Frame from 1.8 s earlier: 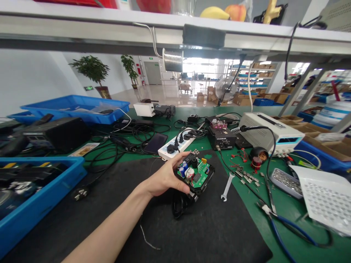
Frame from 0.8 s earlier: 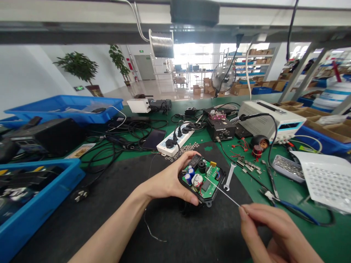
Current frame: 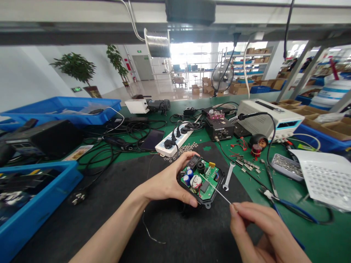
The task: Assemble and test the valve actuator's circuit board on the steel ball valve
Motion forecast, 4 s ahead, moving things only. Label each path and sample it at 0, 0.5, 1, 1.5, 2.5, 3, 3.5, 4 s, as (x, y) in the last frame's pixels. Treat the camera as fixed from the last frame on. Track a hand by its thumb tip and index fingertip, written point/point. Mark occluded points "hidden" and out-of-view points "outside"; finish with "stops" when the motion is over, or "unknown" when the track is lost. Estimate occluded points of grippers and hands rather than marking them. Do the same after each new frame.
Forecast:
right hand: (238, 210)/(238, 211) (235, 212)/(235, 210) (236, 209)/(234, 209) (240, 209)/(235, 211) (242, 206)/(236, 208) (240, 210)/(235, 209) (242, 220)/(232, 211) unknown

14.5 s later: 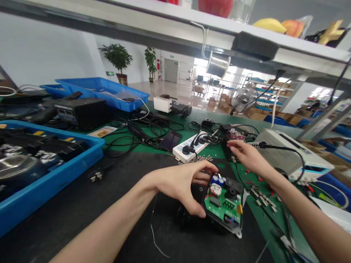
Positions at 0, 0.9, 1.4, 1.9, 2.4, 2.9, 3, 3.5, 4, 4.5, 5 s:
valve actuator with green circuit board and steel ball valve: (223, 202) (217, 192) (220, 193) (223, 197) (223, 196) (212, 180) stops
left hand: (198, 227)/(220, 175) (187, 217)/(217, 173) (188, 216)/(218, 173) (201, 213)/(220, 168) (205, 185)/(209, 172) (208, 178)/(208, 160) (210, 178)/(210, 162) (211, 179)/(212, 164) stops
right hand: (230, 147)/(227, 144) (206, 136)/(207, 133) (205, 136)/(206, 133) (232, 147)/(220, 143) (239, 215)/(217, 163) (211, 168)/(211, 158) (211, 168)/(211, 158) (210, 169)/(209, 162) (210, 169)/(207, 161) (210, 169)/(206, 162) (209, 168)/(205, 164)

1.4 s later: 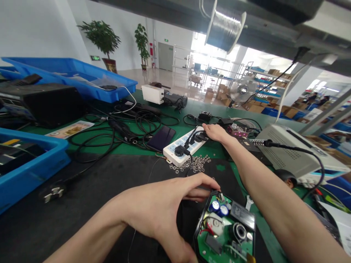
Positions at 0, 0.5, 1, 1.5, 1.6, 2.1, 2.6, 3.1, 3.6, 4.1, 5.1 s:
valve actuator with green circuit board and steel ball valve: (226, 232) (231, 241) (230, 231) (213, 200) (213, 199) (212, 203) (211, 202) (211, 202) stops
left hand: outside/(221, 194) outside/(225, 187) (204, 219)/(209, 190) (208, 204)/(206, 169) (210, 203)/(209, 172) (211, 204)/(212, 175) (210, 201)/(212, 175) (210, 200)/(212, 175) (208, 200)/(212, 176) (207, 199)/(212, 171) (208, 197)/(213, 177)
right hand: (202, 133)/(203, 129) (241, 157)/(223, 146) outside/(220, 177) (212, 186)/(211, 165) (212, 185)/(211, 166) (211, 188)/(208, 172) (211, 187)/(206, 171) (211, 187)/(204, 174) (209, 186)/(202, 176) (210, 188)/(201, 179) (211, 187)/(201, 179)

